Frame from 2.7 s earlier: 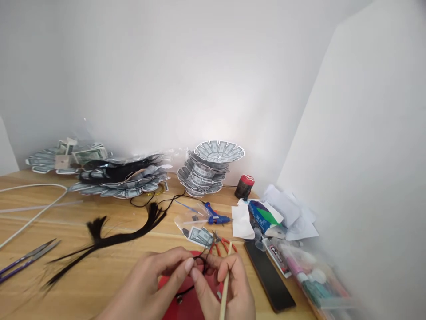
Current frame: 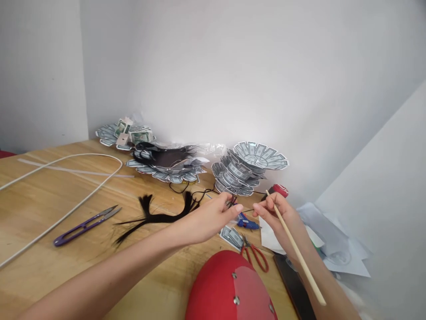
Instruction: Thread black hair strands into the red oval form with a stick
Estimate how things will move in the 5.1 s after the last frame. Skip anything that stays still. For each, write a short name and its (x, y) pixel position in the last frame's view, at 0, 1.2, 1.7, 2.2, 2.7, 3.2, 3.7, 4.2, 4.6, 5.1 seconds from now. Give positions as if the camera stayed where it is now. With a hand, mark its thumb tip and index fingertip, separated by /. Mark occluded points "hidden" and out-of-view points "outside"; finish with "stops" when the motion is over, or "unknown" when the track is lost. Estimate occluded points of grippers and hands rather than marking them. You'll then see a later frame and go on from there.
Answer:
wooden stick: (297, 250) hidden (250, 226) (257, 204) (278, 235) (283, 224) (253, 261) (248, 271) (243, 278) (269, 275)
thin black hair strand: (234, 204) (197, 196) (230, 210) (223, 207) (233, 207) (228, 191) (235, 207) (226, 205) (191, 187) (215, 200)
left hand: (243, 205)/(239, 210) (212, 174)/(211, 173) (233, 196)/(233, 198) (226, 195)/(222, 192) (233, 201)/(224, 209) (225, 186)/(224, 191) (239, 203)/(232, 212) (231, 185)/(229, 194) (201, 154)/(195, 161) (227, 179)/(220, 192)

